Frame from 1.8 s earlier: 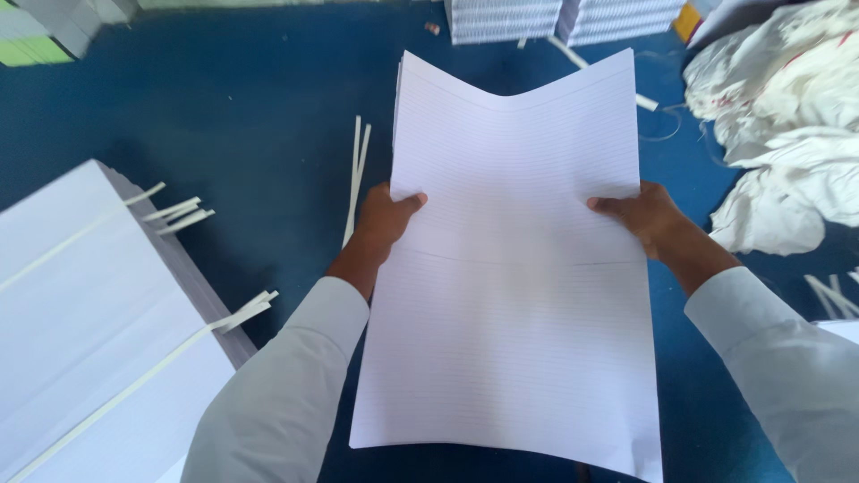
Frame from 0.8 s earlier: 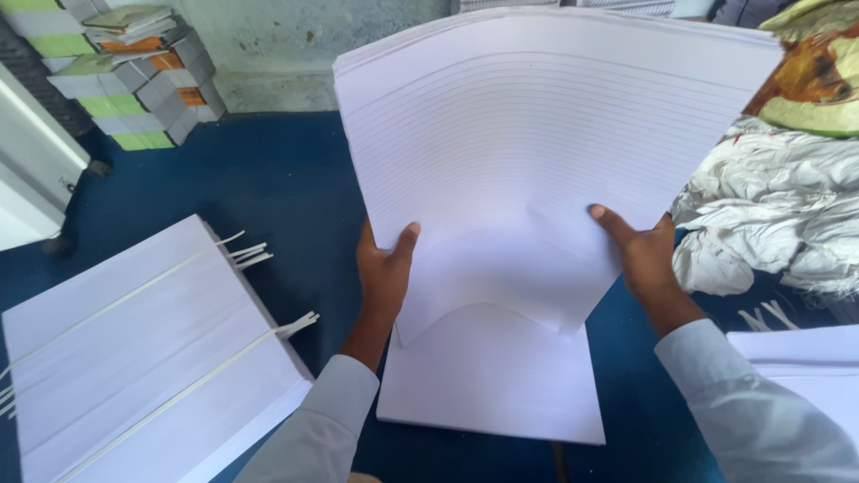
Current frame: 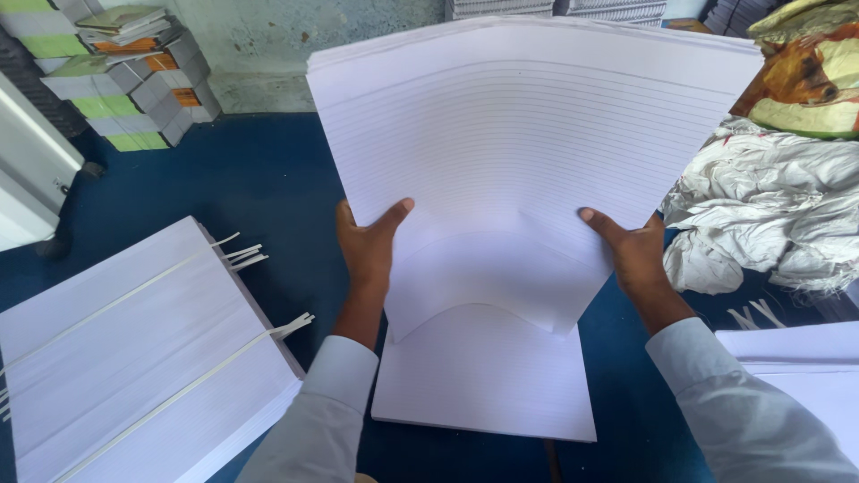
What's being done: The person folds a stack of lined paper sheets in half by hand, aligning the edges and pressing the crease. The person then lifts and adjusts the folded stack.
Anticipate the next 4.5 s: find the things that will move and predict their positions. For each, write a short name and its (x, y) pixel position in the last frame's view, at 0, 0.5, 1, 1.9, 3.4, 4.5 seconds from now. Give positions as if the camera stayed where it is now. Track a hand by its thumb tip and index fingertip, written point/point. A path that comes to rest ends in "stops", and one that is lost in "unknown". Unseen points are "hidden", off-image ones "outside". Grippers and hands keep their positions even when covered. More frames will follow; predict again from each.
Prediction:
stack of lined paper sheets: (499, 231) (498, 233) (500, 230) (502, 225) (505, 257) (488, 309)
left hand: (408, 200)/(377, 194) (418, 207)/(400, 201) (414, 211)/(391, 197) (415, 212)/(398, 218) (418, 209)/(400, 202) (411, 264)/(406, 271)
right hand: (582, 215)/(604, 197) (579, 214)/(597, 212) (583, 218)/(607, 205) (582, 211)/(597, 209) (573, 202)/(582, 199) (549, 258)/(561, 273)

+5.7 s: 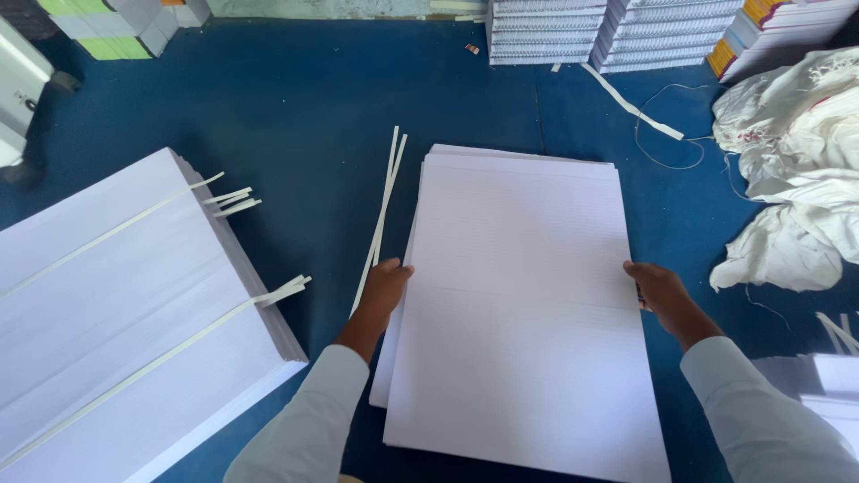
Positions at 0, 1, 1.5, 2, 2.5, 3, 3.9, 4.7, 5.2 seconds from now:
stack of lined paper sheets: (521, 295) (521, 293) (532, 271) (530, 289) (532, 284) (529, 282) (535, 284) (534, 282) (518, 283)
left hand: (411, 267)/(397, 261) (425, 309)/(404, 288) (409, 338)/(405, 328) (418, 369)/(400, 344) (398, 356)/(403, 362) (400, 362)/(396, 358) (406, 374)/(398, 379) (425, 353)/(419, 359) (433, 271)/(419, 280)
right hand: (623, 262)/(624, 281) (609, 281)/(638, 274) (651, 326)/(647, 348) (644, 368)/(645, 380) (663, 365)/(658, 377) (656, 367)/(660, 374) (655, 374)/(666, 373) (658, 344)/(662, 350) (626, 285)/(626, 296)

